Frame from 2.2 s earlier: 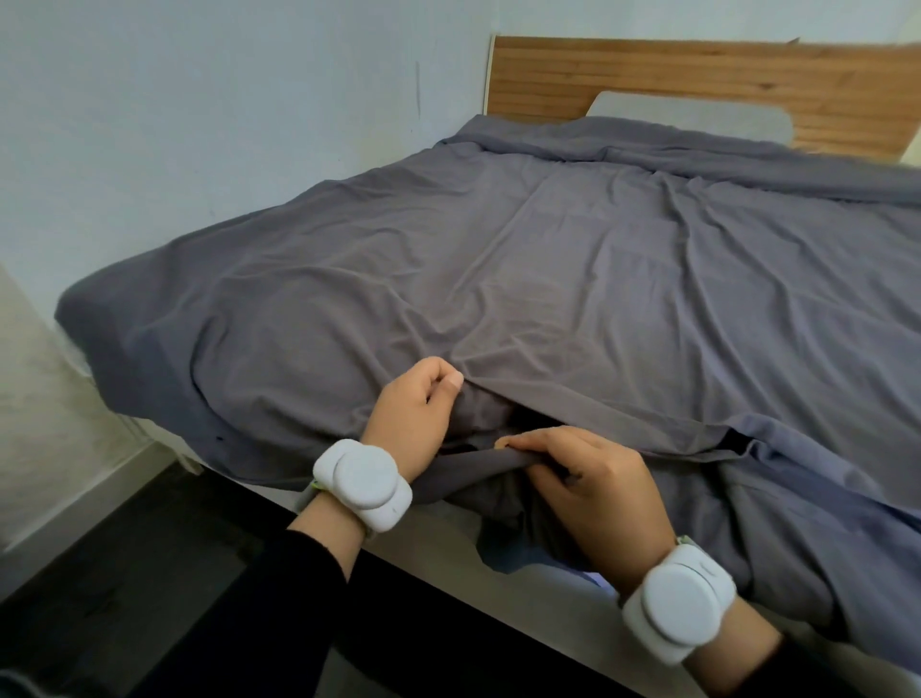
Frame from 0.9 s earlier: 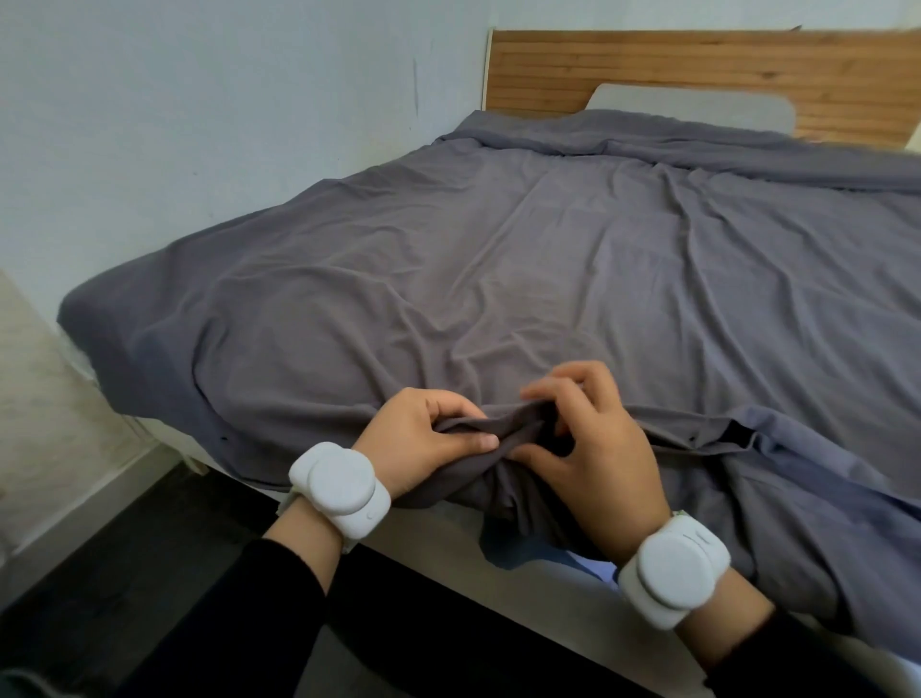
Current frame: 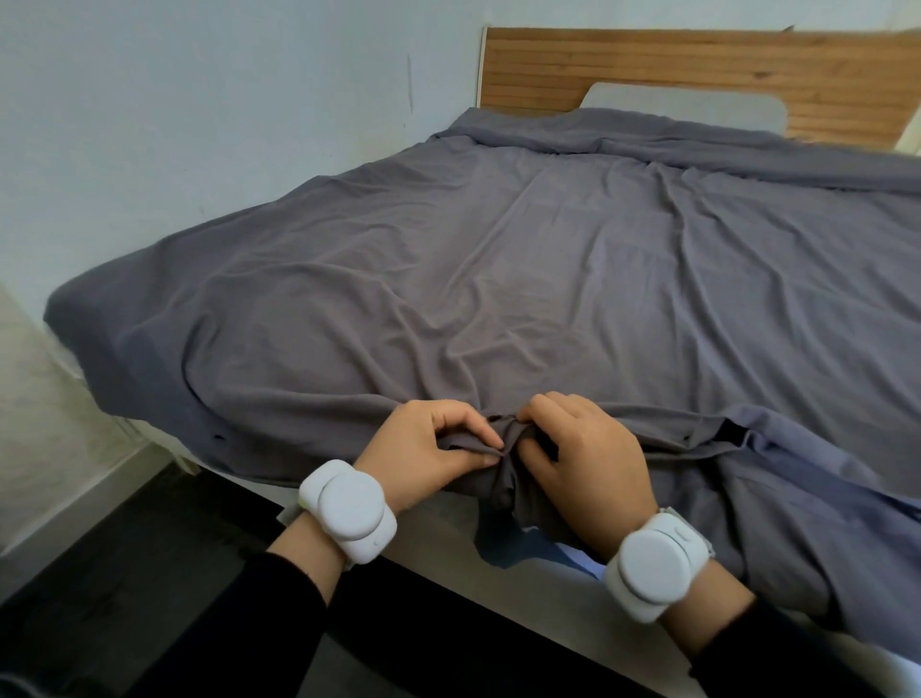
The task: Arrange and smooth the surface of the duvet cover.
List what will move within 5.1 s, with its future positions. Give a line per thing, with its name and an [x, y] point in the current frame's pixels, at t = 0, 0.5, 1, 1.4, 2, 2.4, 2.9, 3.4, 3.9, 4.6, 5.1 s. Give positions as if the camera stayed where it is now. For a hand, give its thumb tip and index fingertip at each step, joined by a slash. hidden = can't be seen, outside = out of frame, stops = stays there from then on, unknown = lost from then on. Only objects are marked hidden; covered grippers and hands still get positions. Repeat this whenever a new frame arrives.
grey-purple duvet cover with wooden buttons: [597, 298] [570, 305] [524, 293] [494, 288] [461, 296] [451, 292] stops
left hand: [498, 457]/[503, 446] [336, 406]/[318, 412] [337, 455]/[330, 394] [325, 419]/[325, 395] [326, 431]/[337, 432] [282, 421]/[298, 414] [309, 424]/[300, 415] [308, 413]/[305, 401] [310, 408]/[310, 394] [320, 413]/[316, 400] [316, 405]/[316, 394]
right hand: [524, 435]/[536, 437] [554, 376]/[550, 368] [493, 404]/[480, 358] [365, 413]/[360, 410] [311, 469]/[299, 452] [297, 451]/[306, 422] [339, 384]/[331, 405] [325, 389]/[321, 410] [323, 387]/[304, 398] [334, 382]/[332, 395] [326, 386]/[310, 397]

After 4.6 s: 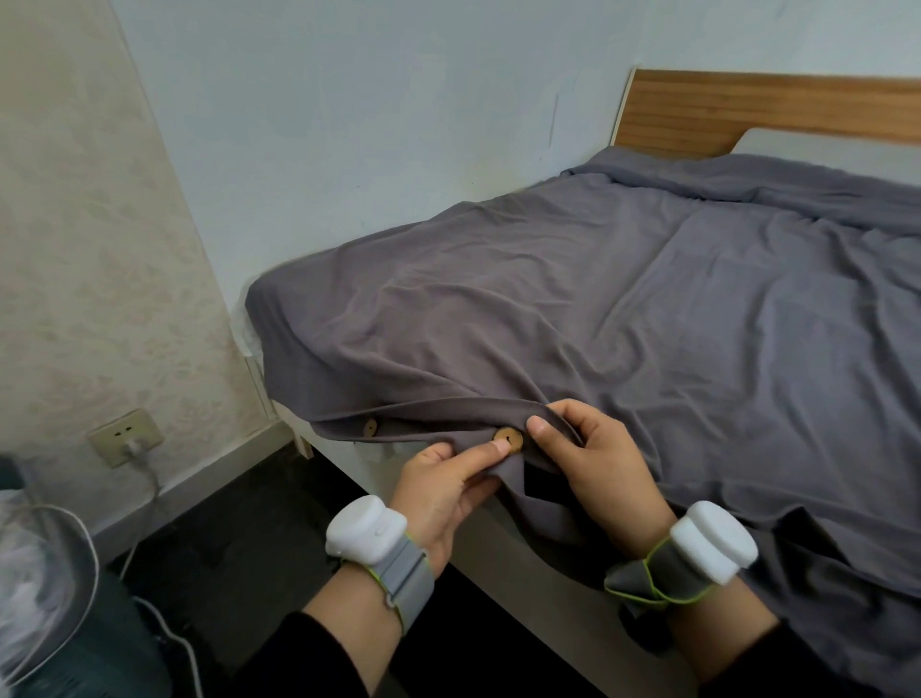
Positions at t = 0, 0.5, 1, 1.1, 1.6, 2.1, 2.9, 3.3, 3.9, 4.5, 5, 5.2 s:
grey-purple duvet cover with wooden buttons: [679, 351] [677, 352] [679, 355] [682, 355] [682, 354] [681, 355] [675, 349] [648, 338] [585, 324] [580, 323] [543, 313] [538, 311]
left hand: [508, 446]/[506, 432] [505, 437]/[503, 426] [498, 451]/[504, 434] [499, 454]/[506, 436] [485, 432]/[493, 426] [479, 444]/[482, 432] [499, 448]/[490, 441] [409, 406]/[419, 409] [369, 436]/[386, 453] [335, 351]/[377, 343] [315, 351]/[335, 341] [325, 359]/[324, 343]
right hand: [527, 418]/[523, 431] [526, 423]/[509, 431] [515, 442]/[512, 430] [516, 443]/[515, 430] [508, 444]/[499, 433] [502, 456]/[502, 436] [506, 425]/[516, 448] [501, 420]/[517, 444] [468, 399]/[480, 422] [341, 363]/[338, 354] [329, 349]/[343, 363] [351, 320]/[357, 333]

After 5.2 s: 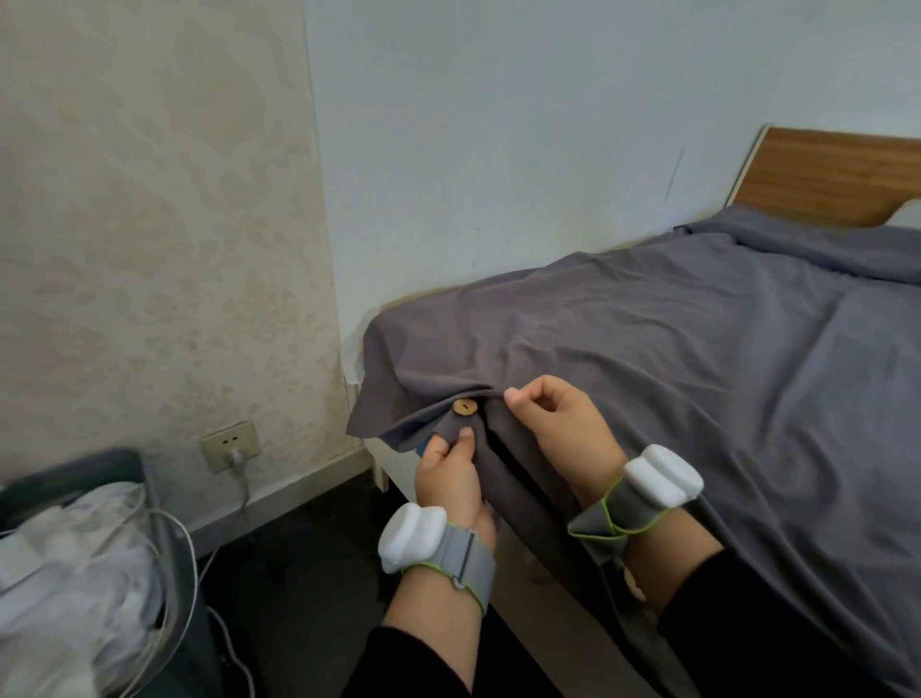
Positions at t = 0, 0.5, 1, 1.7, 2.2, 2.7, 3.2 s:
grey-purple duvet cover with wooden buttons: [748, 425] [737, 416] [730, 411] [733, 412] stops
left hand: [466, 426]/[469, 411] [462, 404]/[472, 407] [471, 416]/[468, 410] [481, 401]/[484, 400] [481, 400]/[486, 401] [488, 403]/[491, 410] [490, 420]/[499, 409]
right hand: [505, 391]/[511, 408] [479, 419]/[477, 386] [501, 360]/[498, 372] [510, 374]/[509, 376] [518, 387]/[522, 379] [511, 393]/[514, 391] [510, 392]/[507, 392]

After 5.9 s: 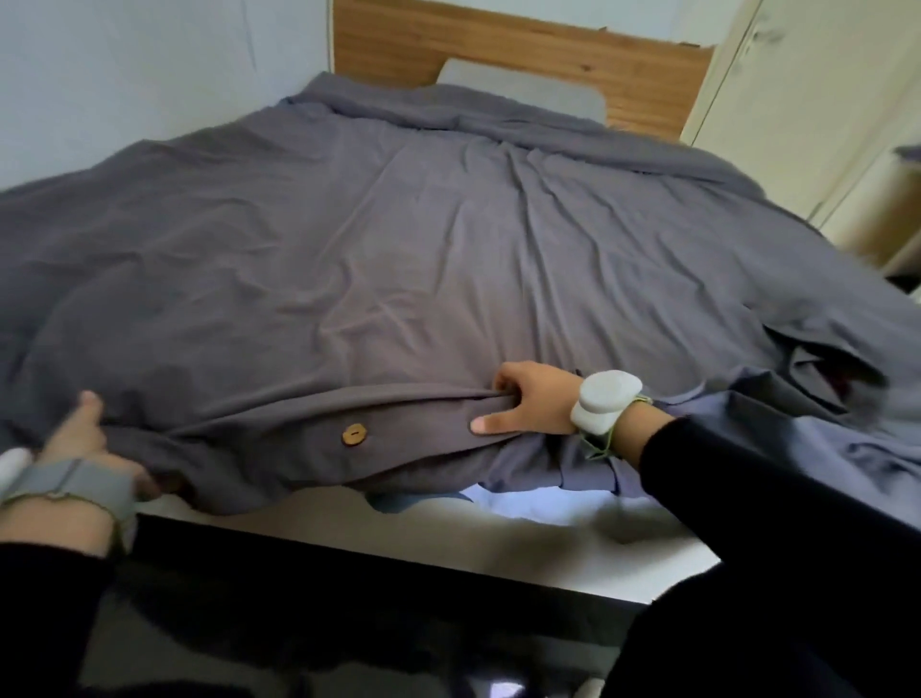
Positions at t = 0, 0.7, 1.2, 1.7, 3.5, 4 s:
grey-purple duvet cover with wooden buttons: [439, 281] [494, 295] [535, 309] [618, 312] [799, 369] [702, 331]
left hand: [91, 390]/[136, 426] [477, 449]/[507, 465] [468, 501]/[459, 492] [598, 410]/[503, 369] [911, 617]/[917, 587] [834, 476]/[813, 463]
right hand: [471, 426]/[498, 398] [541, 457]/[539, 443] [767, 475]/[799, 480] [841, 410]/[837, 413] outside outside

